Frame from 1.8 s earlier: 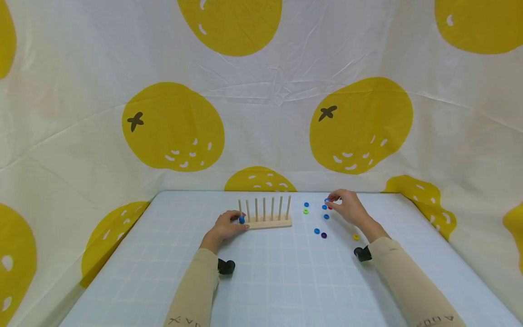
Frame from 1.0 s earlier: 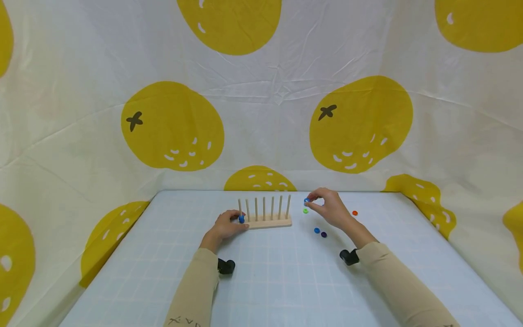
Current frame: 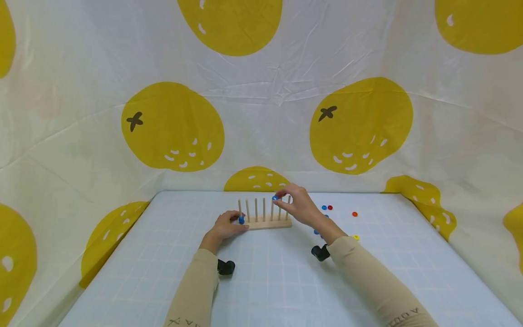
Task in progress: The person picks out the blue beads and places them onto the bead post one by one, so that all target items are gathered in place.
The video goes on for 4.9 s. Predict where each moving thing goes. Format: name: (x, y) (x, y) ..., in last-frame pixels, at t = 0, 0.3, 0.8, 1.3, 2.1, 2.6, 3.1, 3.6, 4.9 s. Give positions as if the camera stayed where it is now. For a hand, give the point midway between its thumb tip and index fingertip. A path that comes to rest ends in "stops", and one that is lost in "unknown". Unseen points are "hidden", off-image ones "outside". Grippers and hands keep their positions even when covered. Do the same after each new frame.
blue bead: (275, 198) (267, 199) (252, 200) (243, 199) (239, 200) (239, 202) (239, 203) (241, 217) (241, 217)
right hand: (274, 201) (265, 202) (250, 204) (241, 201) (236, 203) (237, 206) (237, 206) (254, 199) (326, 215)

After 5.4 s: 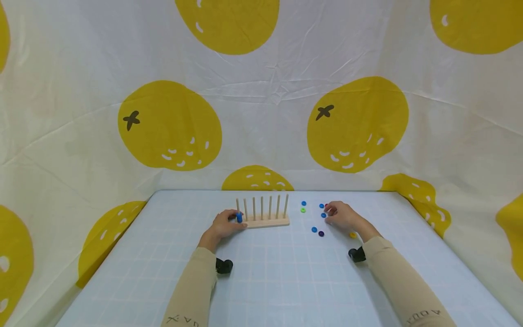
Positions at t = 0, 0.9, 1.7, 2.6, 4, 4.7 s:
blue bead: (324, 215) (321, 216) (303, 208) (273, 204) (238, 196) (237, 201)
right hand: (325, 218) (322, 221) (302, 212) (272, 208) (235, 200) (235, 205)

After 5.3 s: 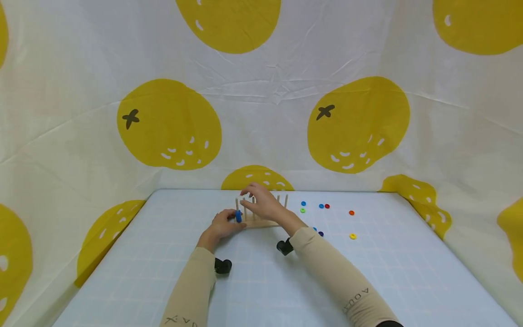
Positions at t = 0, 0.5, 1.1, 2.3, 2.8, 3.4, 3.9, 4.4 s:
blue bead: (315, 229) (315, 229) (315, 229) (313, 229) (313, 228) (305, 215) (284, 207) (266, 203)
right hand: (239, 201) (260, 198) (294, 205) (313, 232) (313, 232) (304, 217) (283, 211) (264, 206)

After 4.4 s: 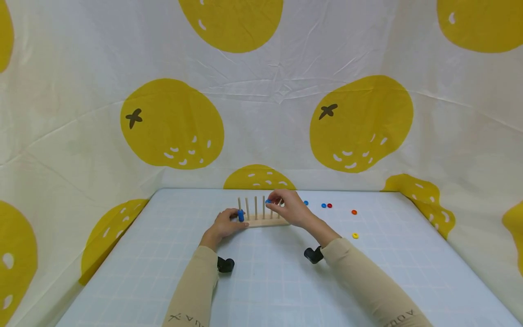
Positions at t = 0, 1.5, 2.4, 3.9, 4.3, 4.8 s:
blue bead: (268, 202) (239, 198) (241, 211) stops
right hand: (266, 205) (236, 201) (244, 200) (323, 203) (325, 206) (324, 211)

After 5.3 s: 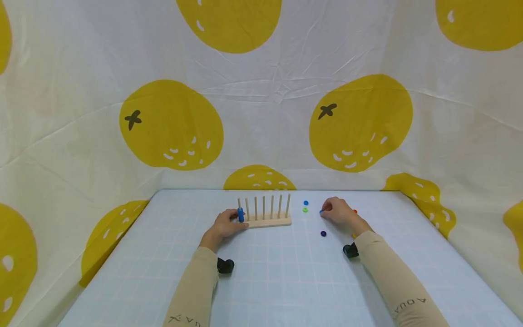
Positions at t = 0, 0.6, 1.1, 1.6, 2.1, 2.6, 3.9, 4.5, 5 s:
blue bead: (322, 210) (320, 206) (317, 202) (306, 200) (284, 197) (266, 195) (240, 198) (239, 198) (240, 208)
right hand: (322, 215) (320, 210) (316, 206) (305, 203) (282, 201) (264, 198) (236, 201) (236, 202) (244, 200)

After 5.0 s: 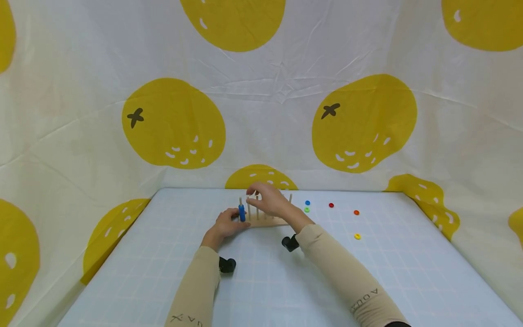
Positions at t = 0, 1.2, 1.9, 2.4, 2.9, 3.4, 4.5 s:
blue bead: (307, 203) (307, 203) (307, 203) (308, 200) (307, 194) (304, 192) (287, 191)
right hand: (246, 199) (308, 196) (308, 204) (309, 203) (308, 196) (304, 195) (285, 195)

